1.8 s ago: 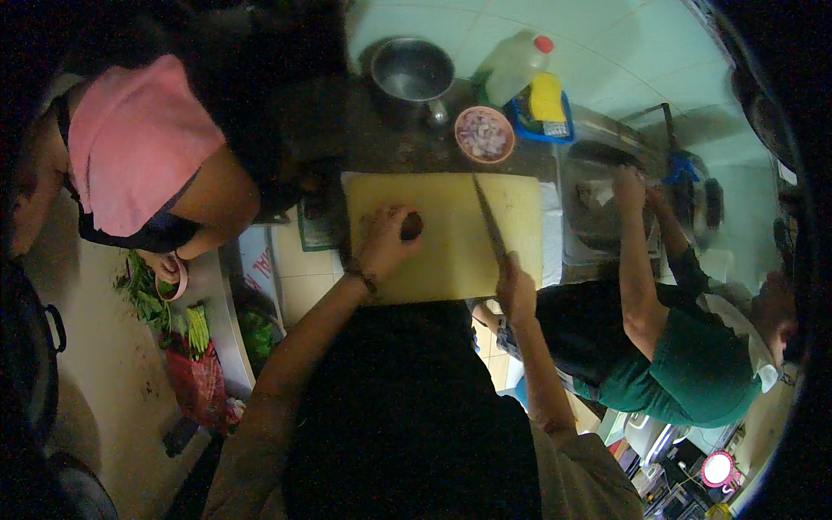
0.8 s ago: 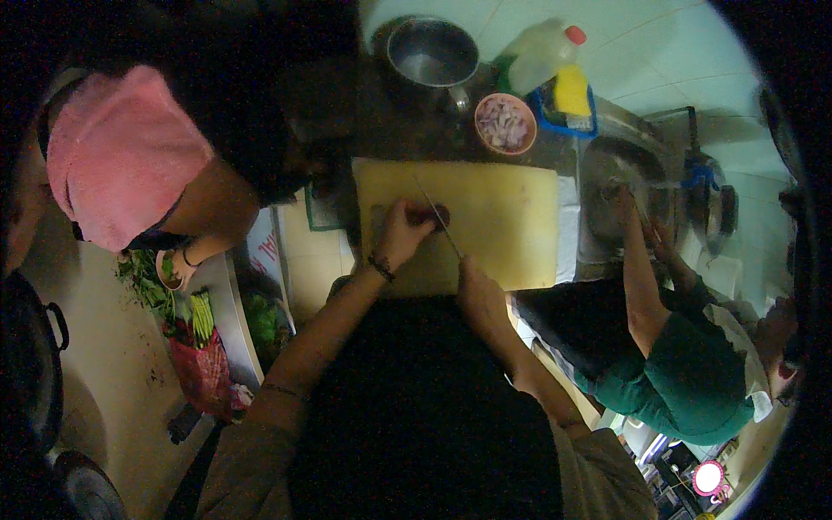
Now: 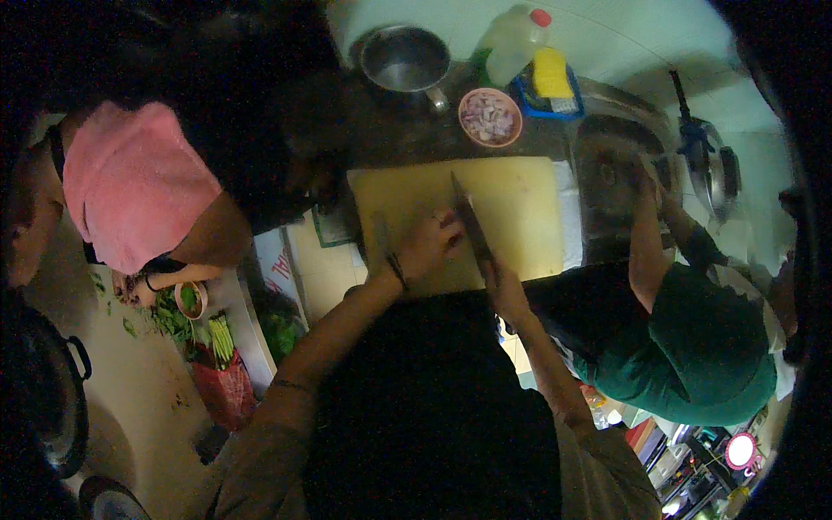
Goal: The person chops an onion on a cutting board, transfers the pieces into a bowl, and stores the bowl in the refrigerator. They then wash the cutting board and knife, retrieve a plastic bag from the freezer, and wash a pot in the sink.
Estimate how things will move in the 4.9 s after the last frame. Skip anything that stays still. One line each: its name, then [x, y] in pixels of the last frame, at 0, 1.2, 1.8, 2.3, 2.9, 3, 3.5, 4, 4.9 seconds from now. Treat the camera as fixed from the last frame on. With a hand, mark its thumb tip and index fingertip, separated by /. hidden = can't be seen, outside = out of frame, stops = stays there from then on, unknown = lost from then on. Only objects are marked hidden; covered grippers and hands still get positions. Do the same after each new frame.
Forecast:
black-handled kitchen knife: [473, 231] [463, 255] [462, 257] [462, 263] [463, 255] [463, 256] [457, 262] [456, 263] hidden
left hand: [455, 244]/[458, 229] [421, 239]/[455, 220] [421, 236]/[456, 222] [429, 226]/[447, 227] [425, 236]/[449, 226] [423, 240]/[449, 227] [425, 234]/[448, 227] [420, 240]/[449, 232] [440, 227]/[465, 220]
right hand: [486, 263]/[485, 257] [482, 281]/[481, 277] [481, 285]/[481, 278] [481, 289]/[477, 277] [481, 277]/[482, 272] [479, 279]/[482, 275] [474, 286]/[478, 281] [474, 288]/[477, 282] [503, 310]/[503, 301]

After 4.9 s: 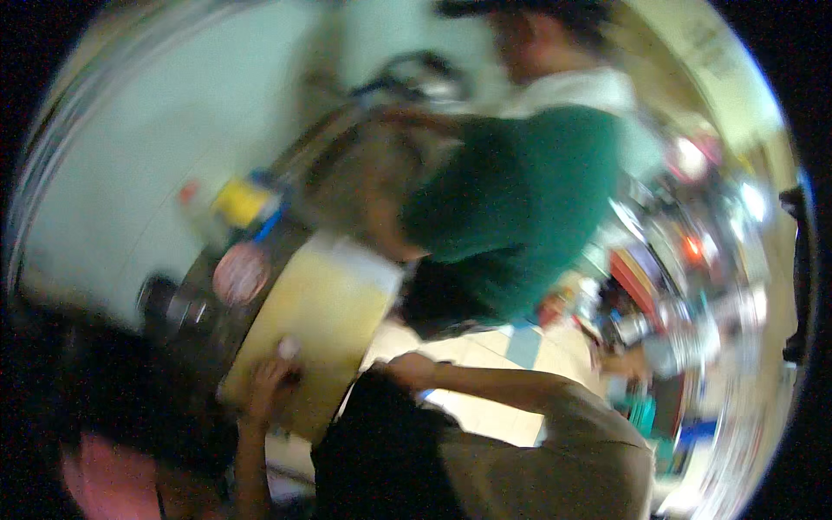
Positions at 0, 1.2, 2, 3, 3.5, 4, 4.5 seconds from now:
red onion: [290, 373] [261, 397] [261, 403] [259, 402] [259, 389] [262, 382] [276, 360]
black-handled kitchen knife: hidden [293, 383] [285, 394] [281, 398] [283, 392] [275, 395] [306, 377]
left hand: [290, 383]/[295, 363] [278, 403]/[253, 392] [270, 402]/[257, 396] [267, 406]/[256, 400] [267, 402]/[256, 396] [269, 404]/[258, 397] [281, 366]/[278, 350]
right hand: [388, 377]/[384, 369] [319, 398]/[322, 388] [313, 405]/[312, 397] [309, 411]/[312, 406] [309, 402]/[314, 399] [300, 407]/[294, 395] [320, 387]/[319, 375]

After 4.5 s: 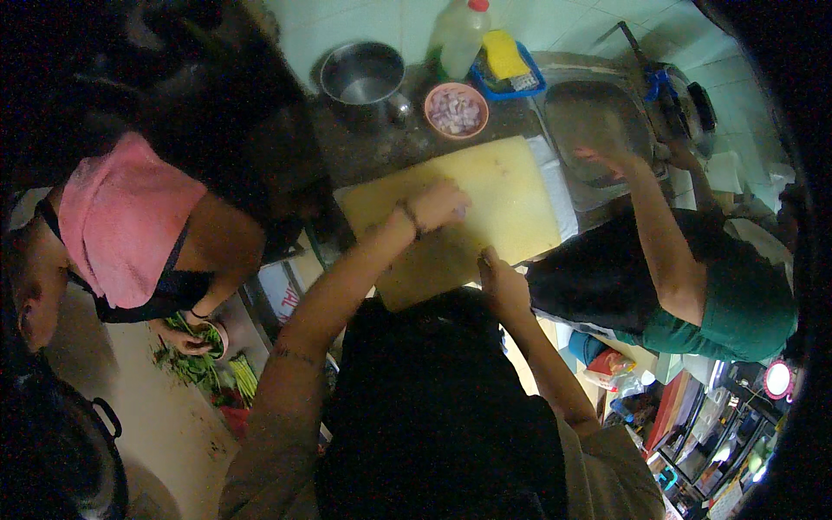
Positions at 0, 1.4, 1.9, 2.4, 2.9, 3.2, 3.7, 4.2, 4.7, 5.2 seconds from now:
red onion: [458, 211] [434, 222] [440, 220] [438, 223] [438, 220] [436, 218] [433, 221] [428, 216] [428, 216] [435, 216]
black-handled kitchen knife: [476, 247] [483, 233] [478, 240] [472, 246] [465, 250] [460, 251] [458, 260] [473, 257] [466, 248] [464, 238]
left hand: [459, 219]/[466, 204] [441, 233]/[430, 204] [432, 235]/[453, 206] [432, 231]/[451, 212] [430, 228]/[447, 215] [428, 225]/[444, 214] [422, 229]/[442, 216] [424, 229]/[435, 206] [436, 226]/[429, 206] [445, 215]/[438, 203]
right hand: [481, 265]/[486, 255] [491, 257]/[494, 253] [494, 259]/[498, 259] [488, 270]/[487, 264] [479, 276]/[479, 267] [476, 278]/[474, 266] [473, 290]/[469, 273] [491, 294]/[494, 286] [479, 283]/[484, 279] [477, 269]/[480, 263]

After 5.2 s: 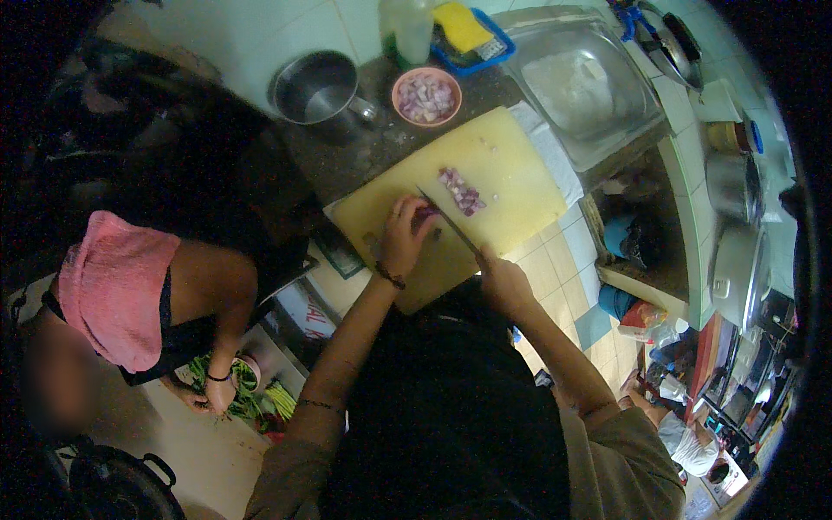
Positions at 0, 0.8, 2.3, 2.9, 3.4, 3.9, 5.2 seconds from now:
red onion: [424, 217] [423, 219] [452, 199] [467, 201] [464, 195] [468, 181] [434, 81]
black-handled kitchen knife: [459, 231] [450, 228] [447, 223] [529, 224] [520, 141] [528, 153] [528, 153]
left hand: [433, 214]/[423, 203] [428, 218]/[417, 206] [432, 215]/[424, 205] [450, 212]/[449, 185] [483, 233]/[441, 170] [473, 189]/[452, 159] [400, 59]/[406, 62]
right hand: [479, 261]/[482, 254] [475, 258]/[475, 249] [468, 251]/[469, 247] [558, 248]/[560, 230] [532, 171]/[533, 149] [483, 182]/[478, 163] [462, 57]/[456, 55]

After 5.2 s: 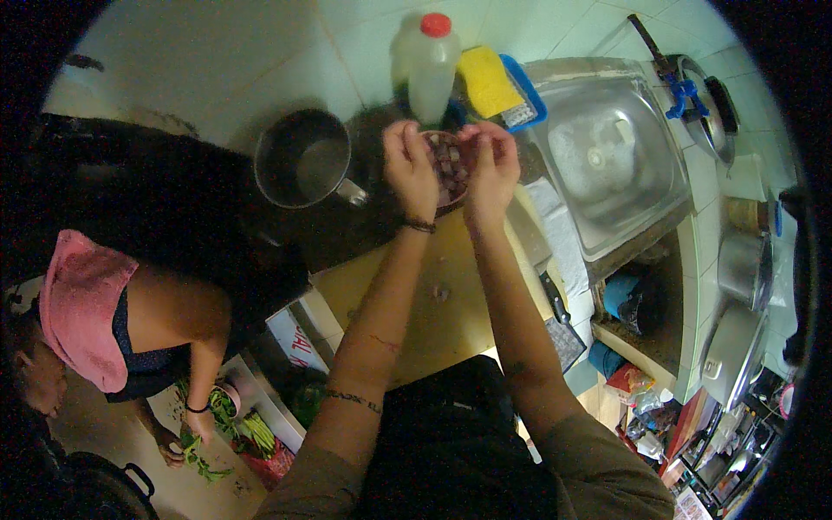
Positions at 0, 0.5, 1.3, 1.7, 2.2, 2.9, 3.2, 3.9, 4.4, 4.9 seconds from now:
red onion: [447, 164] [448, 166] [448, 170] [448, 170] [448, 170] [447, 166] [446, 191] [367, 331] [411, 339] [480, 399]
small pink bowl: [443, 170] [443, 170] [443, 170] [443, 170] [443, 170] [452, 170] [455, 196] [370, 342] [425, 353] [497, 417]
left hand: [409, 125]/[418, 127] [381, 119]/[421, 113] [439, 224]/[434, 208] [450, 309]/[444, 290] [444, 198]/[441, 188] [429, 188]/[419, 185] [430, 212]/[425, 202] [349, 356]/[347, 337] [395, 364]/[394, 348] [460, 417]/[466, 403]
right hand: [487, 132]/[480, 127] [436, 163]/[443, 155] [481, 235]/[482, 215] [461, 303]/[455, 287] [472, 200]/[475, 184] [480, 278]/[475, 259] [492, 249]/[490, 232] [462, 278]/[452, 266] [450, 374]/[447, 364] [557, 445]/[559, 439]

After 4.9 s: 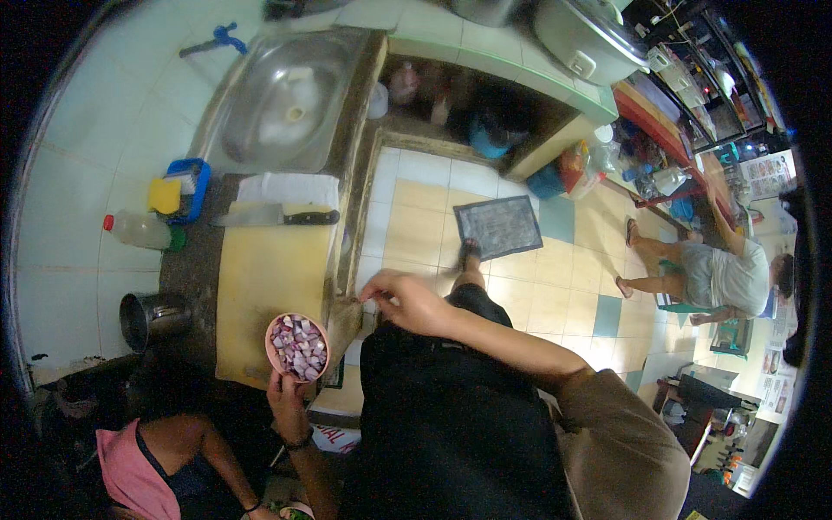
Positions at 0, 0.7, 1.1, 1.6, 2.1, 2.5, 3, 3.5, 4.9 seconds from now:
red onion: [298, 347] [433, 329] [609, 391] [674, 353] [669, 387] [624, 432] [598, 462] [602, 450] hidden
small pink bowl: [298, 347] [432, 329] [609, 390] [676, 352] [672, 387] [628, 432] [601, 460] [607, 449] [601, 476]
dark lower refrigerator door: hidden [537, 428] [537, 428] [530, 436] [555, 430] [549, 391] [558, 379] [566, 397] [566, 397]
left hand: [292, 373]/[291, 360] [454, 360]/[429, 354] [623, 385]/[609, 399] [682, 346]/[677, 353] [677, 380]/[672, 383] [635, 424]/[629, 425] [607, 453]/[601, 455] [611, 443]/[606, 442] [606, 455]/[602, 457]
right hand: [375, 310]/[363, 305] [490, 310]/[473, 317] [641, 432]/[638, 421] [655, 441]/[651, 444] [669, 402]/[667, 406] [666, 367]/[654, 371] [674, 344]/[670, 351] [593, 480]/[587, 479] [611, 410]/[606, 411]

